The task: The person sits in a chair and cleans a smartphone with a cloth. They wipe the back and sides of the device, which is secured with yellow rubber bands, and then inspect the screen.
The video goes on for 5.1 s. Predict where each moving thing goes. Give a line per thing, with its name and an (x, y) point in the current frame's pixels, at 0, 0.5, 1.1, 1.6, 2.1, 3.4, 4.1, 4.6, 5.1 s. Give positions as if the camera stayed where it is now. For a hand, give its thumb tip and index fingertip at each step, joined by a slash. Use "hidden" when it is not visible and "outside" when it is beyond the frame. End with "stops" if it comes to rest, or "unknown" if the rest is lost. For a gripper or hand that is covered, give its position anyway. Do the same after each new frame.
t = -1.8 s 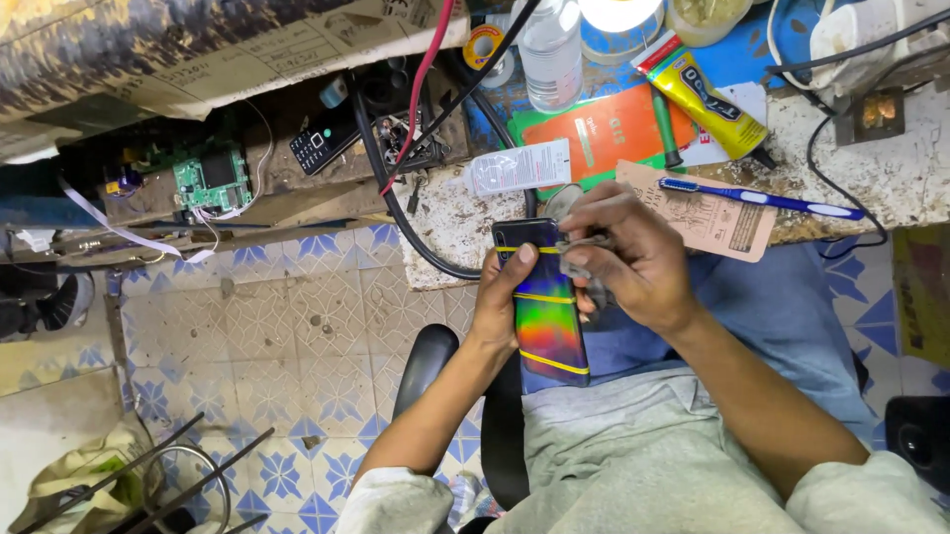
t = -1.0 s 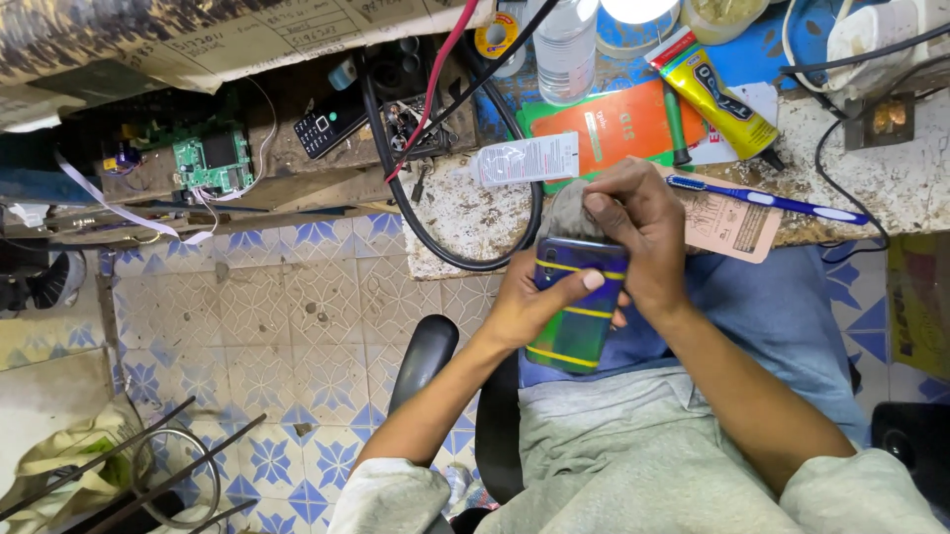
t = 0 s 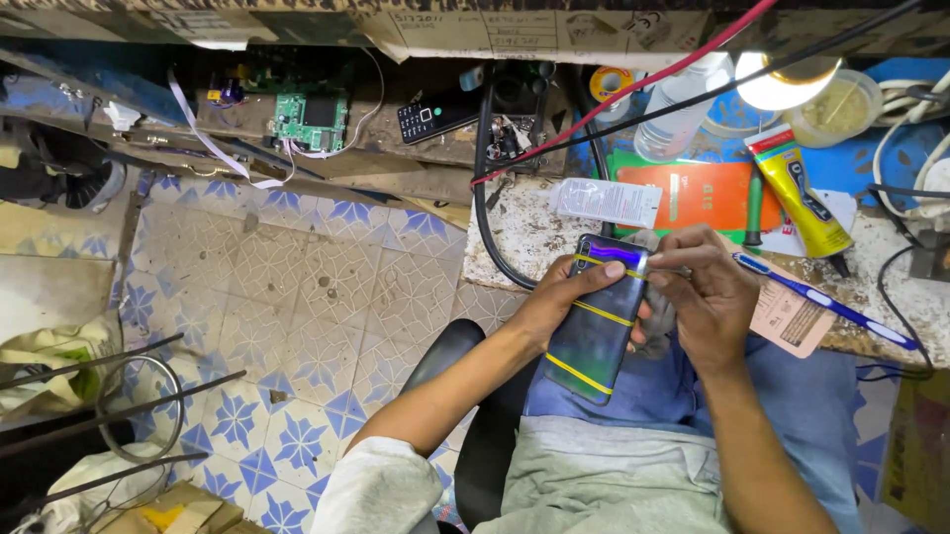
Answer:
iridescent smartphone with yellow rubber bands: (597, 317) (600, 313) (605, 316) (607, 315) (596, 308) (579, 328) (586, 360) (603, 342) (582, 299)
gray cleaning cloth: (653, 289) (654, 294) (660, 293) (660, 297) (655, 312) (660, 310) (657, 287) (662, 269) (660, 321)
left hand: (626, 270)/(637, 294) (647, 270)/(643, 291) (658, 279)/(651, 301) (642, 271)/(646, 295) (631, 264)/(634, 284) (616, 308)/(617, 308) (630, 354)/(637, 362) (637, 324)/(630, 328) (591, 256)/(623, 272)
right hand: (650, 269)/(652, 258) (651, 257)/(646, 247) (669, 248)/(665, 241) (663, 244)/(667, 232) (647, 263)/(643, 260) (656, 258)/(655, 256) (656, 266)/(660, 264) (681, 253)/(668, 248) (667, 282)/(660, 234)

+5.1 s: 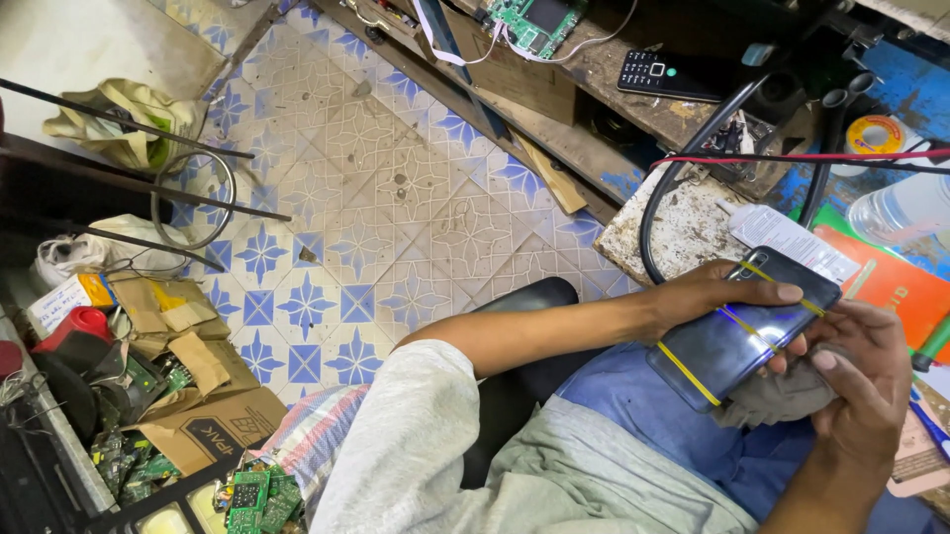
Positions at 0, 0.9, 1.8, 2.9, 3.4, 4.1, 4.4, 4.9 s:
iridescent smartphone with yellow rubber bands: (745, 328) (758, 334) (786, 320) (777, 313) (783, 320) (754, 345) (744, 343) (737, 346)
gray cleaning cloth: (784, 389) (826, 361) (809, 363) (795, 363) (809, 362) stops
left hand: (795, 293)/(808, 325) (815, 293)/(813, 324) (862, 299)/(832, 321) (856, 284)/(823, 306) (862, 303)/(826, 325) (827, 335)/(808, 343) (800, 325)/(794, 326) (780, 347)/(777, 346)
right hand: (823, 358)/(838, 309) (853, 341)/(928, 320) (831, 323)/(833, 314) (799, 323)/(798, 316) (826, 319)/(826, 313) (845, 320)/(849, 313) (839, 318)/(843, 319) (826, 323)/(825, 318)

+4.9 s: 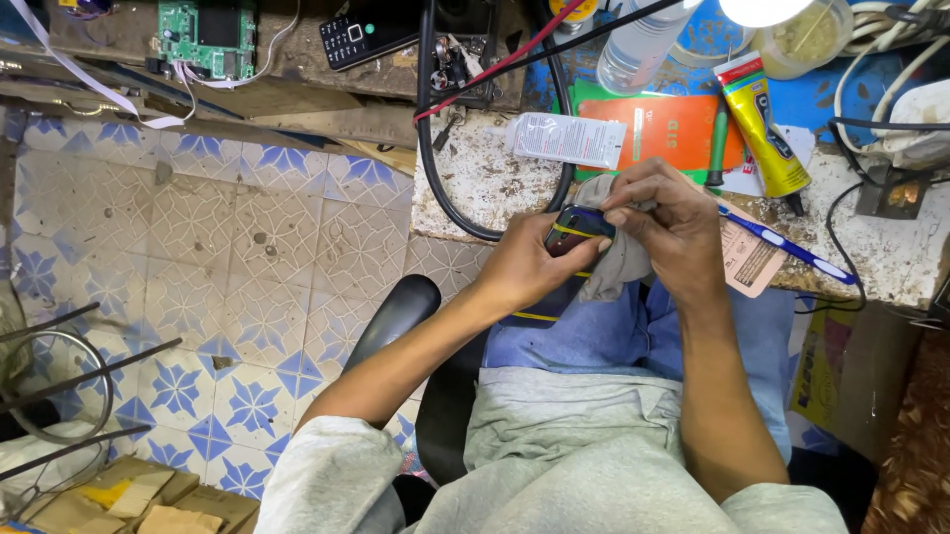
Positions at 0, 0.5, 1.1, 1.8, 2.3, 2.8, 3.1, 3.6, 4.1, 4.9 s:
iridescent smartphone with yellow rubber bands: (564, 261) (571, 264) (576, 265) (576, 273) (576, 271) (569, 271) (572, 271) (571, 272) (559, 244) (551, 244)
left hand: (594, 243)/(595, 242) (595, 249)/(595, 251) (601, 258)/(605, 251) (603, 266)/(602, 266) (604, 263)/(605, 259) (601, 250)/(596, 250) (602, 257)/(600, 257) (603, 258)/(593, 260) (598, 193)/(591, 221) (571, 188)/(564, 213)
right hand: (605, 209)/(605, 203) (609, 217)/(606, 204) (611, 225)/(609, 210) (603, 234)/(602, 218) (613, 233)/(612, 220) (613, 223)/(615, 210) (603, 228)/(605, 214) (599, 226)/(600, 214) (592, 211)/(599, 196) (584, 220)/(591, 210)

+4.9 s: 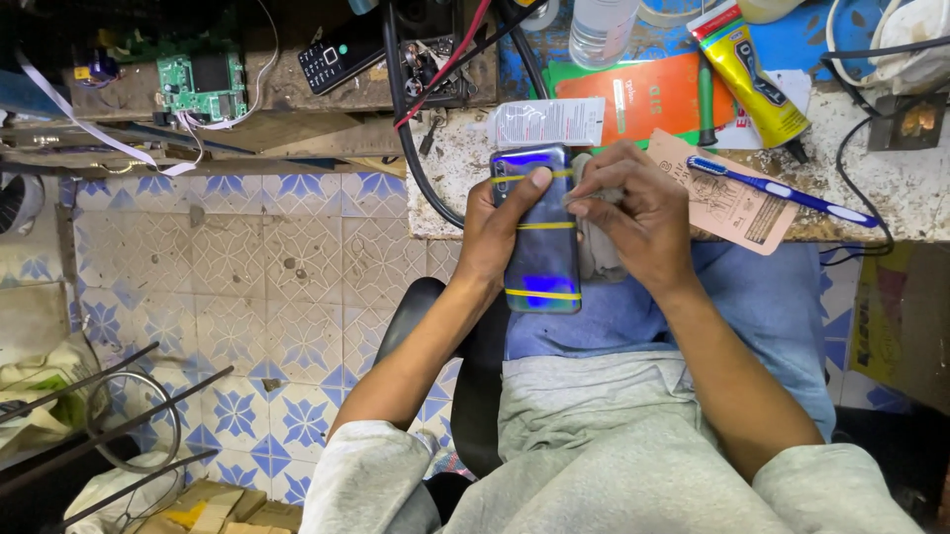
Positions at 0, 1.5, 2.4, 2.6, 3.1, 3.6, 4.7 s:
iridescent smartphone with yellow rubber bands: (537, 228) (555, 241) (554, 242) (558, 246) (558, 248) (557, 247) (530, 225)
left hand: (548, 169)/(546, 195) (588, 192)/(582, 212) (585, 197)/(574, 215) (581, 196)/(573, 210) (583, 199)/(576, 209) (578, 189)/(573, 209) (537, 171)/(540, 190)
right hand: (566, 200)/(573, 188) (601, 170)/(599, 196) (598, 177)/(601, 188) (613, 163)/(608, 197) (596, 177)/(609, 203) (615, 167)/(603, 210) (579, 184)/(578, 219)

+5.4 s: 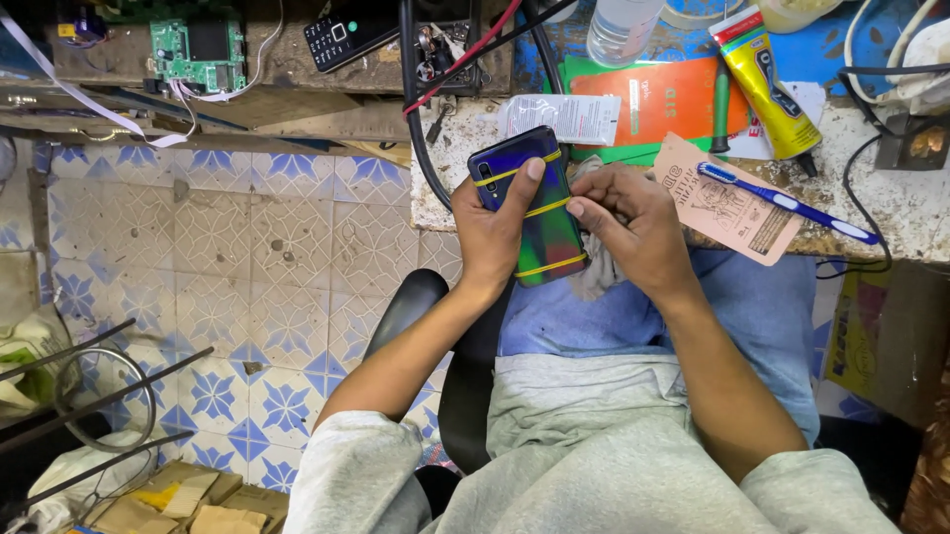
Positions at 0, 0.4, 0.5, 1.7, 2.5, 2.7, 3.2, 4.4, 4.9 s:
iridescent smartphone with yellow rubber bands: (531, 208) (534, 212) (535, 212) (538, 223) (529, 219) (537, 229) (530, 220) (516, 223) (516, 218)
gray cleaning cloth: (597, 249) (598, 250) (598, 251) (597, 241) (587, 239) (587, 244) (585, 238) (501, 102) (501, 102)
left hand: (538, 163)/(535, 178) (547, 167)/(541, 179) (548, 168)/(543, 179) (541, 164)/(545, 182) (535, 157)/(547, 171) (552, 164)/(561, 178) (545, 155)/(554, 178) (499, 167)/(528, 179) (512, 170)/(517, 174)
right hand: (573, 201)/(571, 188) (582, 192)/(575, 192) (585, 188)/(577, 189) (610, 191)/(592, 167) (587, 204)/(552, 183) (586, 198)/(566, 158) (589, 211)/(556, 195) (587, 223)/(577, 221) (575, 276)/(580, 260)

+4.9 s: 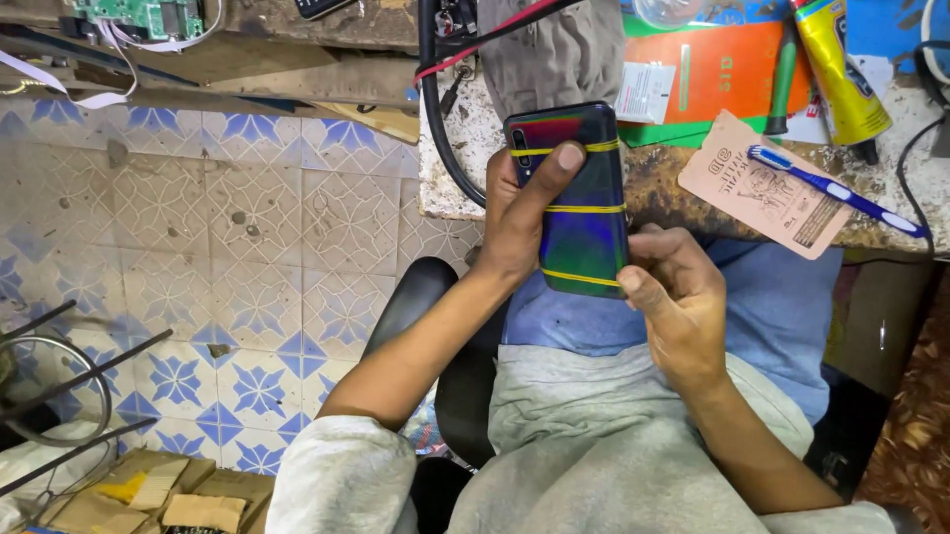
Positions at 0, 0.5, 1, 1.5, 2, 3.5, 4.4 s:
iridescent smartphone with yellow rubber bands: (573, 203) (587, 218) (594, 215) (591, 209) (604, 223) (621, 239) (624, 241)
left hand: (573, 147)/(576, 151) (605, 173)/(602, 182) (606, 172)/(600, 186) (601, 164)/(599, 173) (630, 179)/(624, 188) (658, 200)/(648, 202) (651, 189)/(648, 183)
right hand: (626, 267)/(628, 247) (638, 243)/(643, 264) (636, 246)/(642, 258) (641, 251)/(647, 258) (638, 251)/(644, 265) (678, 199)/(669, 220) (673, 188)/(663, 211)

